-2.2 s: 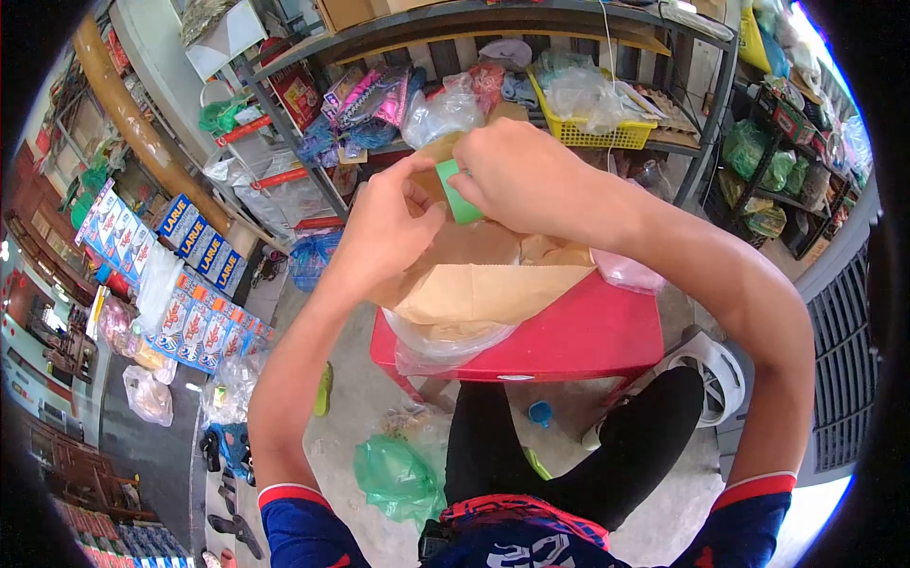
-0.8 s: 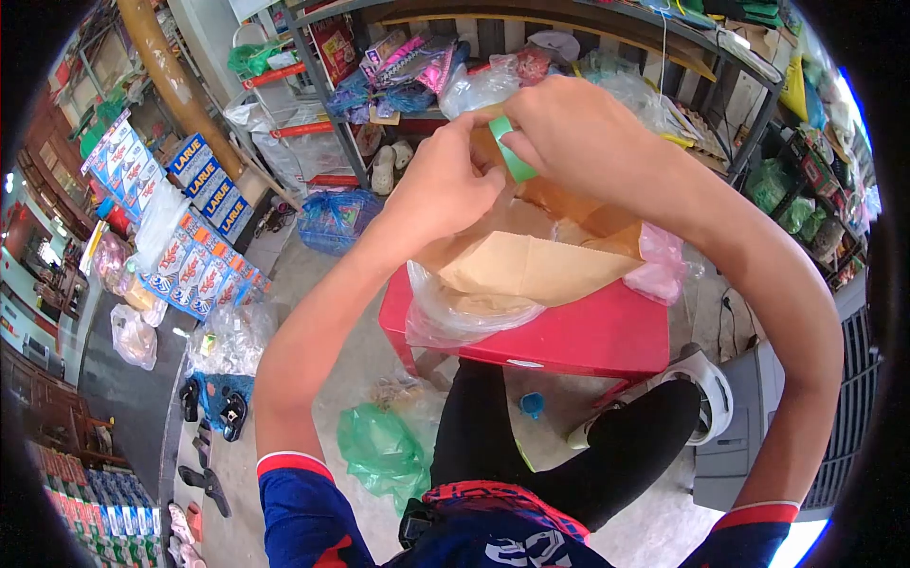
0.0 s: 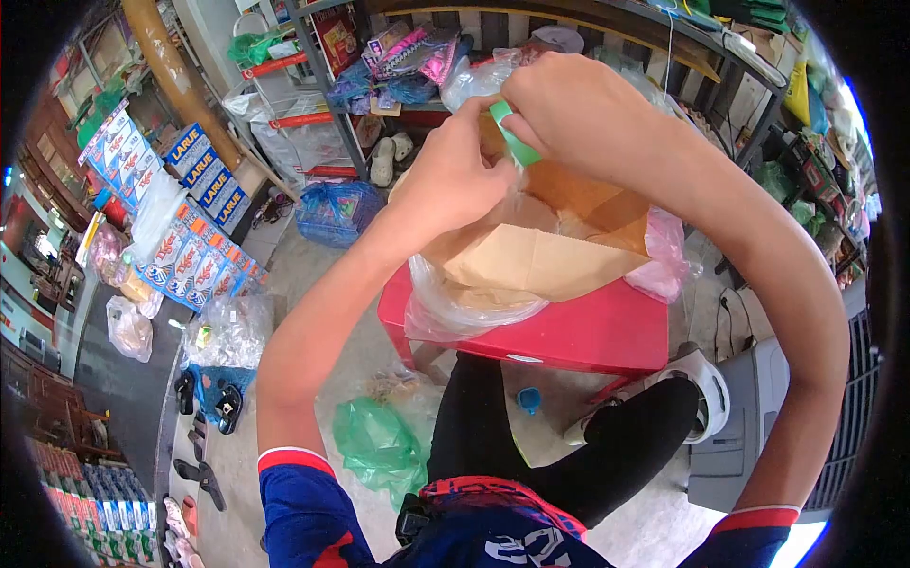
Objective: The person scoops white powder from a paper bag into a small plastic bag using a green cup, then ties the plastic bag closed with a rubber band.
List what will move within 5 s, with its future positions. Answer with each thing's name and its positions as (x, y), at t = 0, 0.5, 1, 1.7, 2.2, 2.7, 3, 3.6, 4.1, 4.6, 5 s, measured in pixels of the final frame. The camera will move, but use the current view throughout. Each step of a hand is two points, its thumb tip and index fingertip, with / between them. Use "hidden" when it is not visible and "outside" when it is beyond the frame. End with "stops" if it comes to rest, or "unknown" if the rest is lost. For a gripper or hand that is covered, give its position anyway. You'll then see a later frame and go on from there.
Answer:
green plastic cup: (519, 131) (518, 124) (512, 117) (581, 219) (541, 212) (541, 212) (541, 212) (541, 212) (536, 213) (520, 200) (518, 182)
small clear plastic bag: (515, 207) (516, 205) (516, 202) (523, 205) (516, 196) (518, 193) (519, 193) (520, 204) (515, 219) (518, 220) (506, 229)
large brown paper bag: (526, 241) (526, 241) (526, 241) (526, 241) (526, 241) (526, 241) (526, 241) (526, 241) (528, 227) (525, 225) (523, 222)
left hand: (504, 160)/(493, 103) (506, 159)/(486, 94) (506, 158)/(488, 98) (507, 183)/(497, 124) (496, 181)/(493, 110) (502, 183)/(491, 113) (502, 179)/(490, 110) (497, 166)/(501, 100) (490, 188)/(516, 179) (488, 222)/(505, 199) (461, 232)/(484, 228)
right hand: (530, 116)/(527, 105) (530, 111)/(525, 97) (531, 111)/(529, 99) (564, 196)/(582, 189) (550, 180)/(547, 158) (540, 176)/(537, 156) (546, 194)/(544, 181) (569, 211)/(573, 194) (539, 206)/(535, 192) (535, 204)/(532, 199) (524, 223)/(521, 217)

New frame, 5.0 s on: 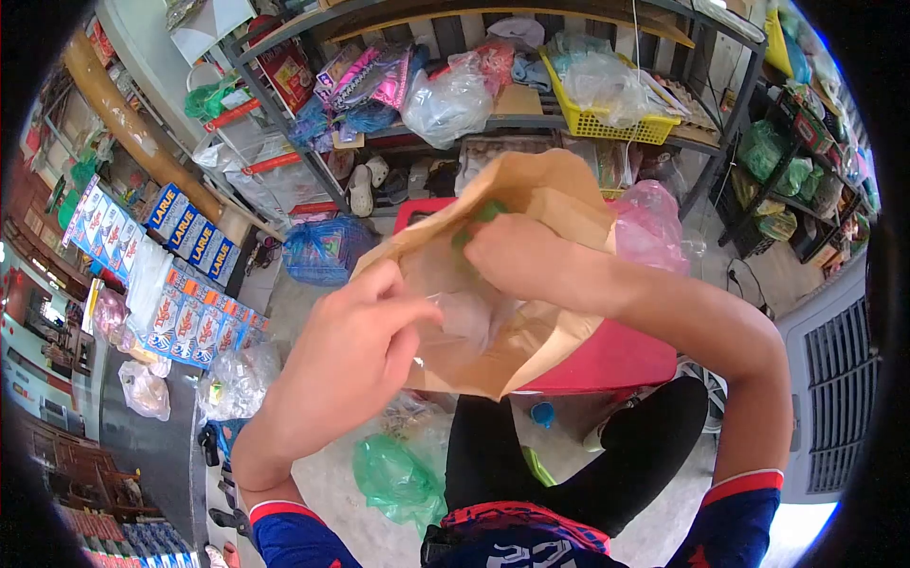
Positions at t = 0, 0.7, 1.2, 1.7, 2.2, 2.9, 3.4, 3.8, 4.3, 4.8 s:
green plastic cup: (479, 226) (449, 264) (491, 241) (566, 218) (559, 212) (536, 242) (506, 254) (500, 256) (492, 261) (485, 254)
small clear plastic bag: (455, 315) (468, 321) (464, 316) (492, 276) (497, 282) (478, 284) (480, 279) (480, 283) (470, 276) (464, 270)
large brown paper bag: (483, 284) (487, 301) (489, 293) (507, 287) (514, 304) (494, 300) stops
left hand: (405, 329)/(429, 320) (413, 363)/(447, 324) (414, 320)/(441, 290) (443, 265)/(461, 252) (443, 294)/(454, 256) (431, 279)/(443, 225) (431, 255)/(445, 212) (428, 252)/(440, 209) (431, 242)/(442, 207) (434, 235)/(447, 198)
right hand: (494, 269)/(491, 261) (453, 263)/(448, 257) (522, 225)/(523, 249) (582, 192)/(579, 232) (581, 188)/(574, 220) (554, 208)/(581, 238) (520, 237)/(543, 221) (506, 246)/(532, 227) (505, 248)/(525, 229) (507, 249)/(524, 231)

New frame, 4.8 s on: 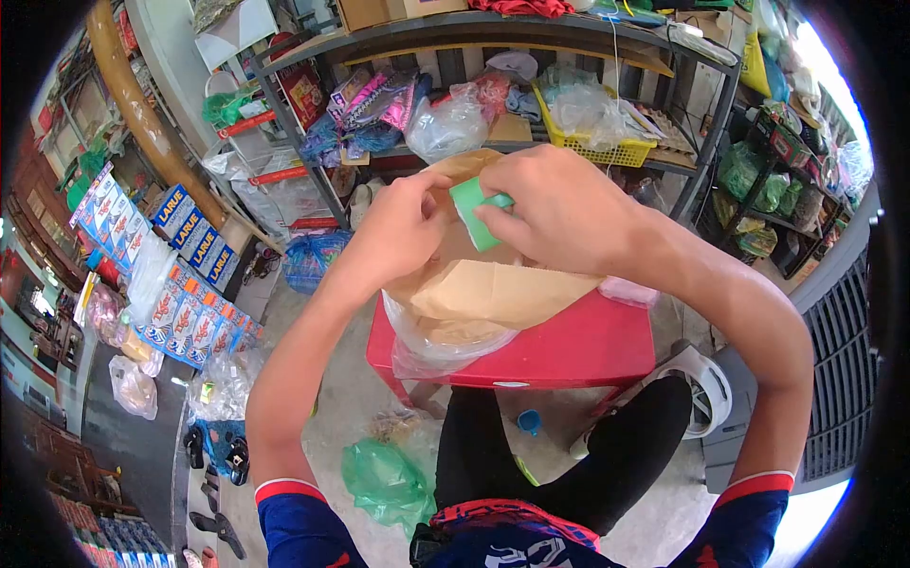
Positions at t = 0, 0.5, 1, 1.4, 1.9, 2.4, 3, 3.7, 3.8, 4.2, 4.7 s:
green plastic cup: (481, 213) (476, 215) (472, 208) (471, 197) (471, 178) (467, 176) (515, 220) (506, 235) (506, 235) (506, 235) (470, 239)
small clear plastic bag: (462, 246) (460, 247) (462, 247) (463, 243) (467, 241) (467, 241) (472, 242) (464, 216) (470, 219) (488, 216) (463, 260)
left hand: (440, 215)/(451, 190) (443, 215)/(452, 191) (442, 216)/(450, 195) (444, 215)/(452, 196) (452, 207)/(461, 179) (453, 210)/(457, 202) (444, 211)/(460, 189) (428, 151)/(442, 145) (426, 156)/(440, 146) (431, 160)/(442, 142) (427, 244)/(445, 236)
right hand: (496, 213)/(509, 205) (493, 218)/(496, 207) (489, 217)/(495, 203) (490, 219)/(495, 202) (488, 213)/(495, 197) (495, 225)/(500, 203) (525, 243)/(530, 234) (496, 186)/(496, 188) (499, 173)/(501, 176) (503, 159)/(507, 159) (496, 233)/(510, 231)

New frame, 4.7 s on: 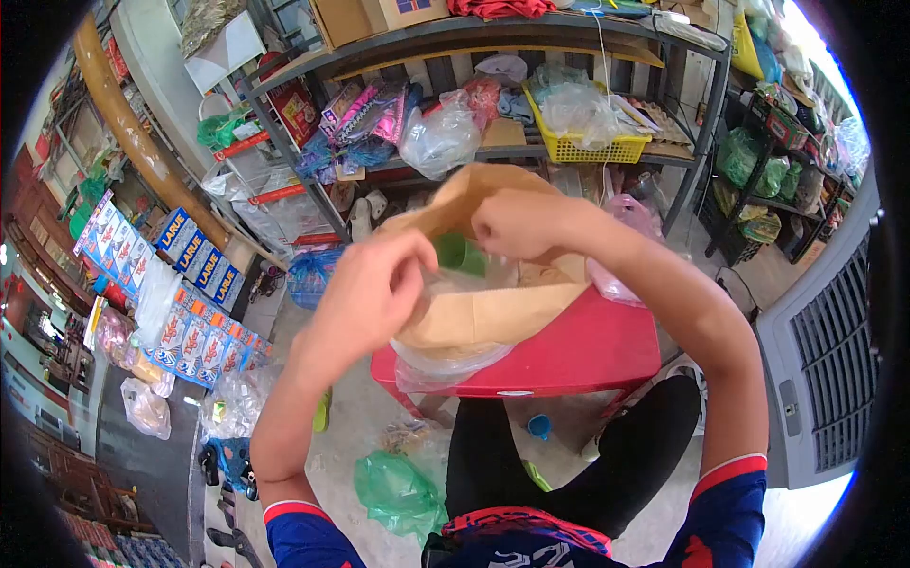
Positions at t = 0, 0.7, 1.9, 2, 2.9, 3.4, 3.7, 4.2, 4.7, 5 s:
green plastic cup: (459, 254) (455, 266) (492, 270) (492, 270) (472, 254) (490, 203) (492, 208) (509, 193) stops
small clear plastic bag: (448, 280) (452, 301) (455, 307) (455, 307) (447, 279) (456, 273) (456, 268) (464, 252) (472, 263) (472, 264)
large brown paper bag: (481, 277) (464, 286) (470, 281) (470, 280) (472, 286) (477, 281) stops
left hand: (411, 266)/(428, 256) (422, 359)/(444, 329) (430, 356)/(461, 321) (429, 353)/(464, 317) (442, 326)/(482, 290) (432, 272)/(443, 236) (437, 265)/(439, 245) (442, 217)/(440, 216) (450, 238)/(444, 223) (446, 242)/(449, 239)
right hand: (486, 247)/(501, 242) (476, 254)/(475, 237) (485, 264)/(501, 243) (488, 267)/(502, 246) (481, 255)/(511, 255) (505, 189)/(542, 202) (503, 192)/(542, 202) (522, 179)/(555, 188) (507, 181)/(544, 180) (514, 185)/(544, 179)

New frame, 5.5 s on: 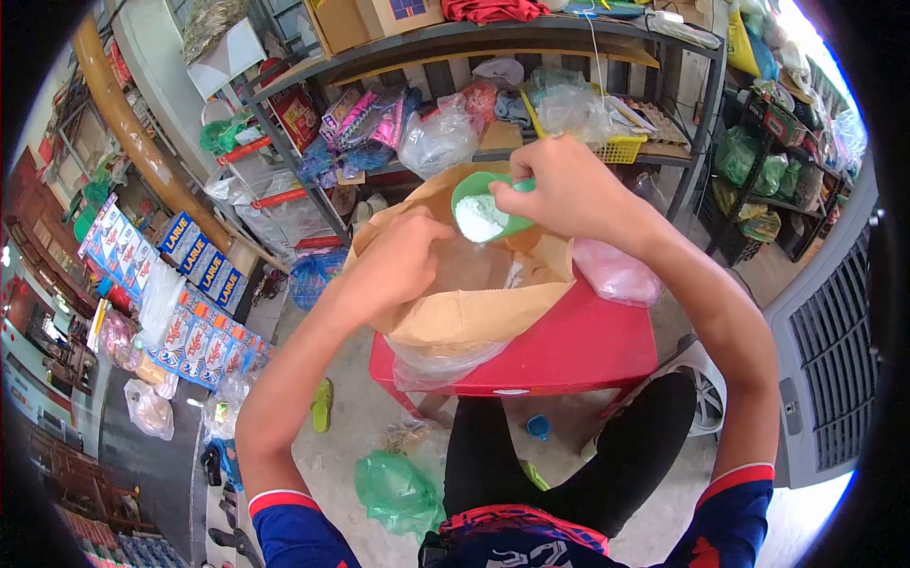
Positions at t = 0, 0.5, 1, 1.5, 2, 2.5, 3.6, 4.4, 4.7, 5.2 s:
green plastic cup: (491, 207) (475, 203) (450, 203) (431, 207) (422, 207) (414, 203) (481, 246) (487, 261) stops
small clear plastic bag: (466, 266) (468, 262) (465, 262) (458, 261) (457, 258) (457, 252) (463, 258) (451, 252) (446, 253) (447, 245)
left hand: (426, 253)/(450, 239) (463, 256)/(451, 227) (451, 239)/(444, 220) (429, 234)/(427, 214) (433, 230)/(429, 204) (427, 233)/(432, 204) (438, 238)/(434, 228) (431, 213)/(429, 211) (425, 212)/(423, 213) (416, 216)/(414, 215)
right hand: (500, 191)/(534, 188) (474, 197)/(510, 187) (453, 207)/(487, 192) (447, 221)/(477, 193) (448, 221)/(471, 192) (450, 218)/(464, 186) (495, 241)/(514, 216) (450, 231)/(471, 223) (462, 228)/(479, 226) (472, 235)/(488, 229)

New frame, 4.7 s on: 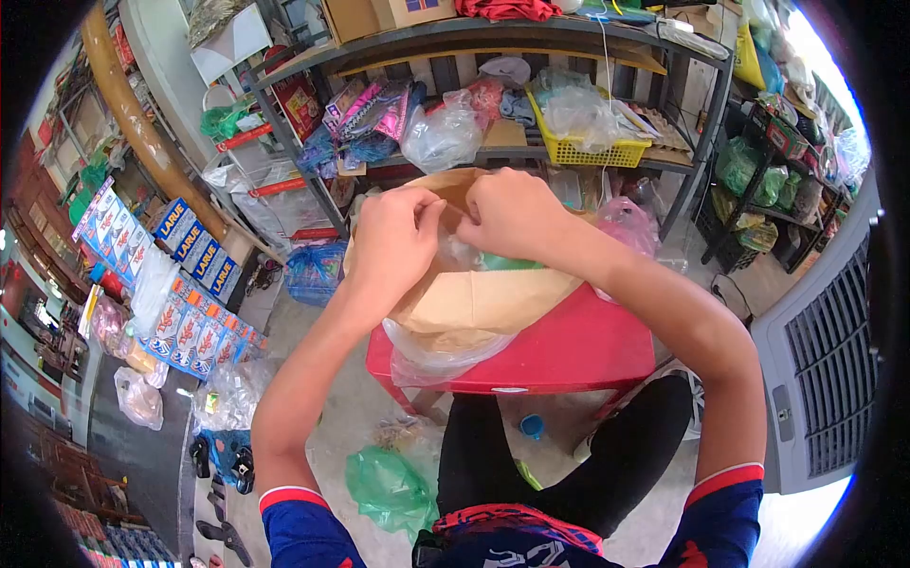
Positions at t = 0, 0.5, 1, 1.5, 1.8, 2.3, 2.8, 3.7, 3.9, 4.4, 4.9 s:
green plastic cup: (509, 257) (509, 257) (509, 257) (509, 257) (509, 257) (509, 257) (509, 257) (509, 257) (509, 257) (469, 239) (481, 243)
small clear plastic bag: (456, 246) (457, 238) (461, 239) (462, 237) (459, 237) (456, 245) (450, 244) (441, 248) (443, 251) stops
left hand: (438, 203)/(434, 204) (428, 207)/(425, 206) (434, 234)/(432, 225) (435, 243)/(434, 234) (428, 240)/(427, 229) (433, 232)/(430, 226) (424, 222)/(420, 219) (419, 257)/(412, 248) (419, 261)/(411, 257) (423, 251)/(404, 265) (429, 278)/(418, 278)
right hand: (473, 222)/(490, 220) (483, 229)/(499, 224) (487, 215)/(500, 211) (482, 210)/(495, 213) (493, 212)/(501, 211) (485, 225)/(471, 216) (492, 226)/(484, 218) (484, 217)/(473, 207) (496, 239)/(483, 220) (501, 262)/(504, 251) (508, 276)/(504, 271)

